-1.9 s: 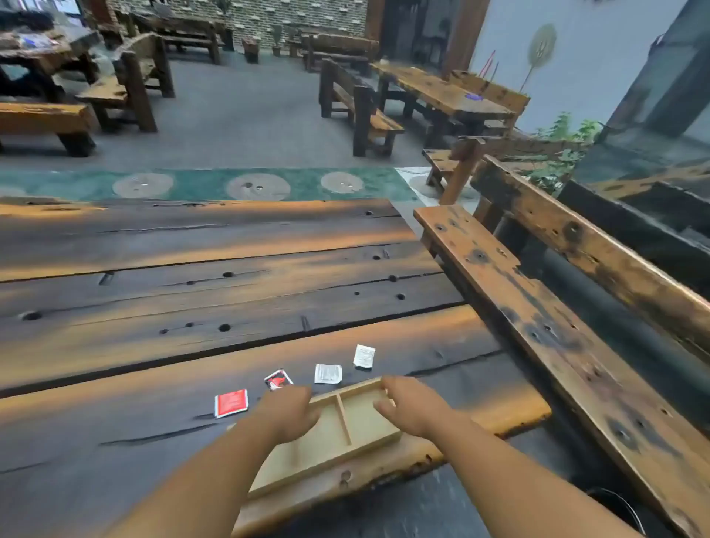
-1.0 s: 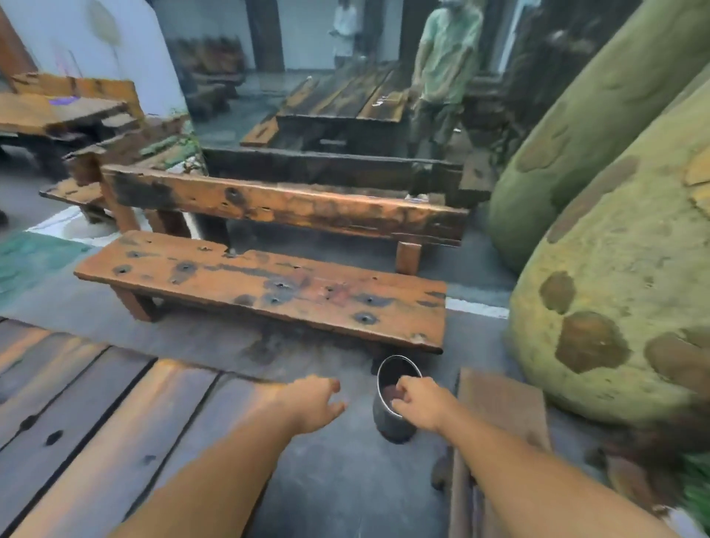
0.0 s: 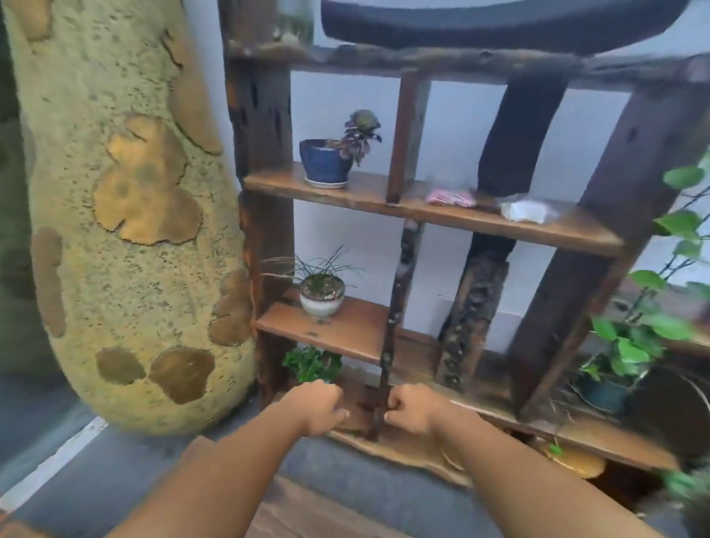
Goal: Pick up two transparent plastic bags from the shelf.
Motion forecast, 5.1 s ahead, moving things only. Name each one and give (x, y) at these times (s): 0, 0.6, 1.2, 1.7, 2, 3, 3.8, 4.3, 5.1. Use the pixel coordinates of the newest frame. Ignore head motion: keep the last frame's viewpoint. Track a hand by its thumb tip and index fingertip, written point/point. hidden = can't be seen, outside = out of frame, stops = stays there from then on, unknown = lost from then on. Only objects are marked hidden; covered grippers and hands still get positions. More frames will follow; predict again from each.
clear zip bag for red packets: (450, 192) (450, 192) (450, 192) (450, 192) (449, 195) (448, 195) (458, 167) (465, 144) (437, 143)
clear zip bag of white and brown packets: (528, 207) (528, 207) (528, 207) (528, 207) (525, 216) (528, 214) (542, 178) (569, 156) (553, 151)
bunch of small red packets: (450, 199) (450, 199) (450, 199) (450, 199) (448, 202) (446, 204) (456, 183) (459, 168) (432, 173)
left hand: (347, 411)/(331, 409) (442, 290)/(430, 293) (471, 193)/(465, 193) (464, 184)/(462, 187) (466, 177)/(465, 177) (469, 167)/(457, 176) (486, 133)/(471, 138) (508, 99)/(483, 102) (486, 91)/(450, 90)
right hand: (385, 417)/(394, 414) (499, 302)/(504, 307) (523, 193)/(526, 195) (516, 190)/(519, 189) (509, 191)/(513, 194) (517, 187)/(527, 189) (532, 136)/(547, 143) (553, 92)/(579, 105) (533, 69)/(565, 93)

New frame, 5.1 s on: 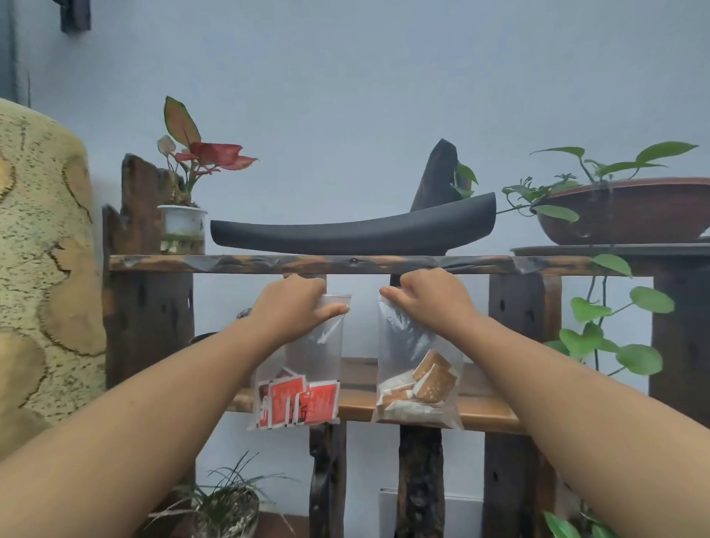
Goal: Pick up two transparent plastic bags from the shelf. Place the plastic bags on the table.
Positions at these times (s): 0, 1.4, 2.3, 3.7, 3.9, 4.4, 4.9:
clear zip bag of white and brown packets: (418, 366) outside hidden hidden hidden hidden hidden
right hand: (383, 285)/(416, 304) outside unknown

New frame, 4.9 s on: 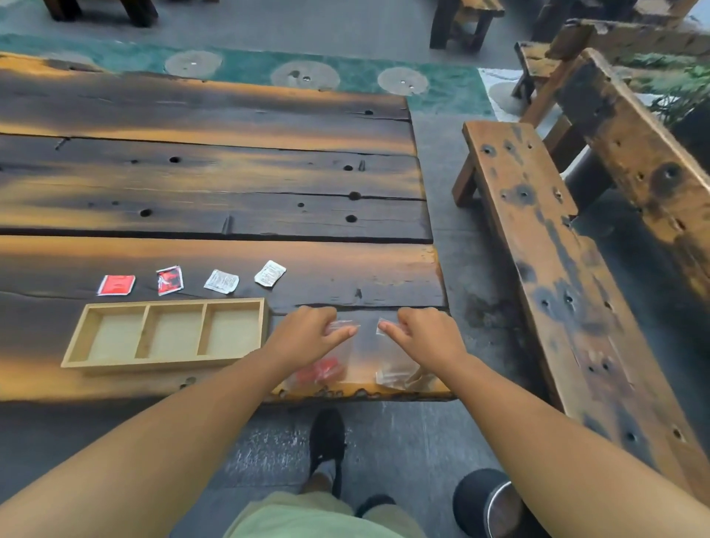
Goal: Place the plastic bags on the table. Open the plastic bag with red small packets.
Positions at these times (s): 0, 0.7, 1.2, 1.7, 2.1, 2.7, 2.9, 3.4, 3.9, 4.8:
clear zip bag for red packets: (322, 359) (321, 326) (322, 326) (322, 326) (323, 315) (323, 315) (323, 315) (321, 317) (310, 309) (164, 307)
clear zip bag of white and brown packets: (404, 362) (401, 325) (398, 330) (398, 329) (398, 320) stops
bunch of small red packets: (319, 372) (317, 355) (319, 360) (319, 360) (321, 345) (321, 345) (321, 345) (318, 353) (310, 344) (177, 341)
left hand: (355, 325)/(325, 335) (352, 285)/(330, 283) (349, 280)/(330, 279) (351, 280)/(331, 279) (337, 278)/(316, 269) (316, 332)/(288, 321) (315, 334)/(291, 324) (319, 331)/(309, 333) (302, 331)/(294, 325) (162, 328)/(155, 319)
right hand: (380, 320)/(408, 334) (383, 280)/(405, 287) (371, 281)/(385, 284) (371, 281)/(386, 282) (367, 282)/(375, 273) (338, 330)/(351, 316) (332, 339)/(345, 322) (330, 346)/(340, 333) (325, 332)/(325, 326) (186, 326)/(186, 316)

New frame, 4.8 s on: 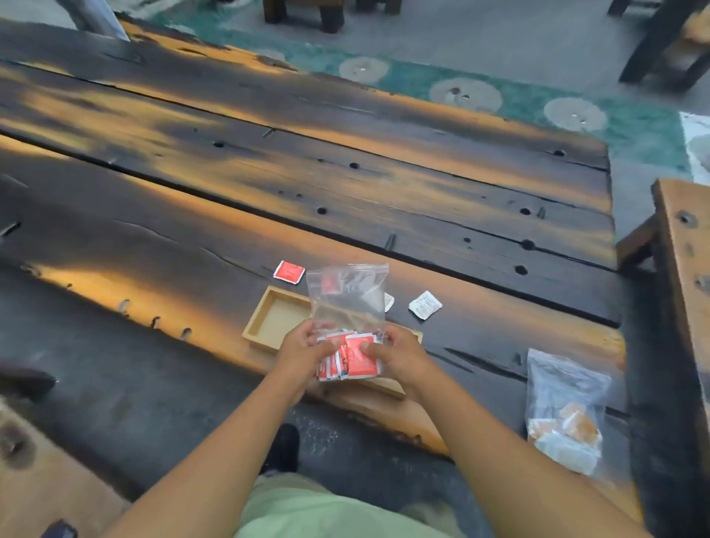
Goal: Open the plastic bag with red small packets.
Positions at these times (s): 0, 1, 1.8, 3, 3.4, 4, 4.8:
clear zip bag for red packets: (348, 321) (272, 286) (250, 276) (247, 304) (255, 311) (255, 308) (237, 308)
bunch of small red packets: (348, 356) (261, 317) (245, 303) (241, 320) (247, 326) (250, 328) (230, 330)
left hand: (340, 339)/(335, 327) (263, 298)/(269, 282) (245, 299)/(257, 280) (260, 280)/(251, 280) (269, 292)/(264, 294) (269, 283)/(259, 297) (254, 283)/(255, 295)
right hand: (361, 345)/(363, 335) (301, 237)/(301, 240) (271, 242)/(260, 240) (276, 261)/(270, 277) (285, 295)/(272, 294) (257, 300)/(261, 306) (255, 290)/(247, 293)

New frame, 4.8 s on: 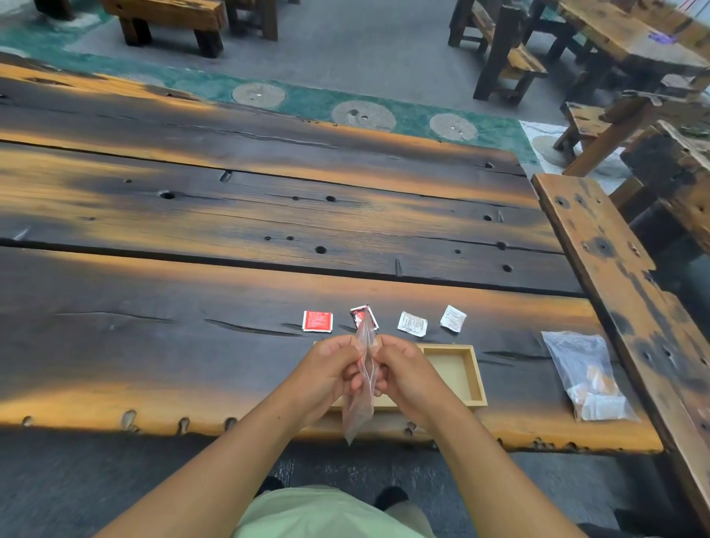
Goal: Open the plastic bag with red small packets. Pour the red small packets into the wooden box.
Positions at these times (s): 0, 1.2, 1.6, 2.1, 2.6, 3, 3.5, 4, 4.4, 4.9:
clear zip bag for red packets: (362, 379) (372, 346) (384, 313) (374, 279) (367, 273) (349, 310) (353, 359) (346, 381) (346, 390) (347, 397)
bunch of small red packets: (358, 405) (371, 368) (382, 339) (365, 326) (352, 317) (351, 359) (362, 397) (357, 415) stops
left hand: (366, 347)/(374, 360) (332, 312)/(332, 330) (395, 351)/(374, 255) (396, 270)/(347, 179) (381, 236)/(341, 162) (360, 242)/(356, 237) (342, 301)/(371, 317) (335, 337)/(368, 359) (334, 346)/(367, 370) (339, 356)/(359, 374)
right hand: (368, 354)/(357, 359) (407, 320)/(405, 334) (420, 287)/(427, 297) (438, 209)/(450, 244) (409, 256)/(366, 238) (363, 341)/(357, 322) (364, 378)/(356, 374) (358, 396)/(348, 401) (356, 405)/(350, 409) (363, 413)/(356, 414)

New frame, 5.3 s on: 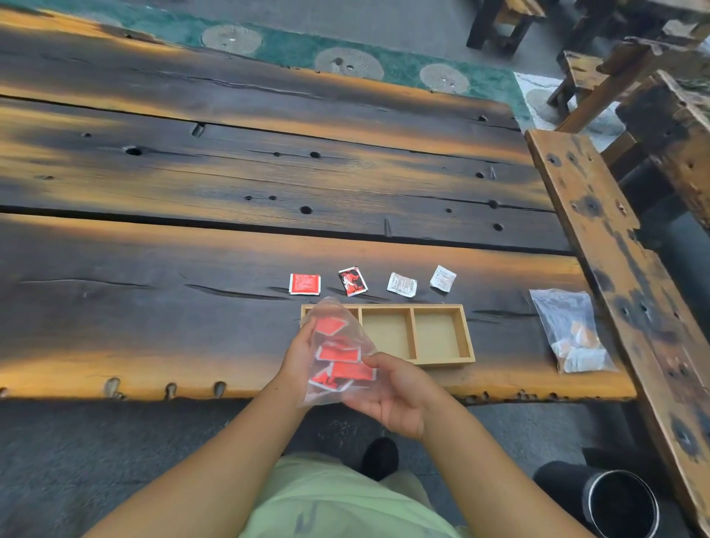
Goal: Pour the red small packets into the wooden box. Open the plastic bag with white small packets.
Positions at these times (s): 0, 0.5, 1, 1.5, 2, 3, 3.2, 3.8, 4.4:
clear zip bag for red packets: (338, 354) (339, 354) (346, 345) (352, 332) (439, 318) (486, 333) (488, 333) (478, 322) (478, 322)
bunch of small red packets: (339, 359) (330, 332) stops
left hand: (322, 312)/(342, 329) (324, 319)/(346, 329) (330, 306)/(356, 321) (337, 275)/(358, 285) (427, 263)/(442, 267) (476, 289)/(469, 282) (473, 288)/(469, 277) (567, 335)/(552, 328) (578, 332)/(572, 335)
right hand: (356, 364)/(342, 365) (359, 359)/(349, 364) (365, 353)/(351, 358) (364, 357)/(353, 355) (473, 343)/(465, 343) (521, 352)/(535, 353) (521, 350)/(537, 352) (595, 328)/(598, 324) (597, 345)/(592, 341)

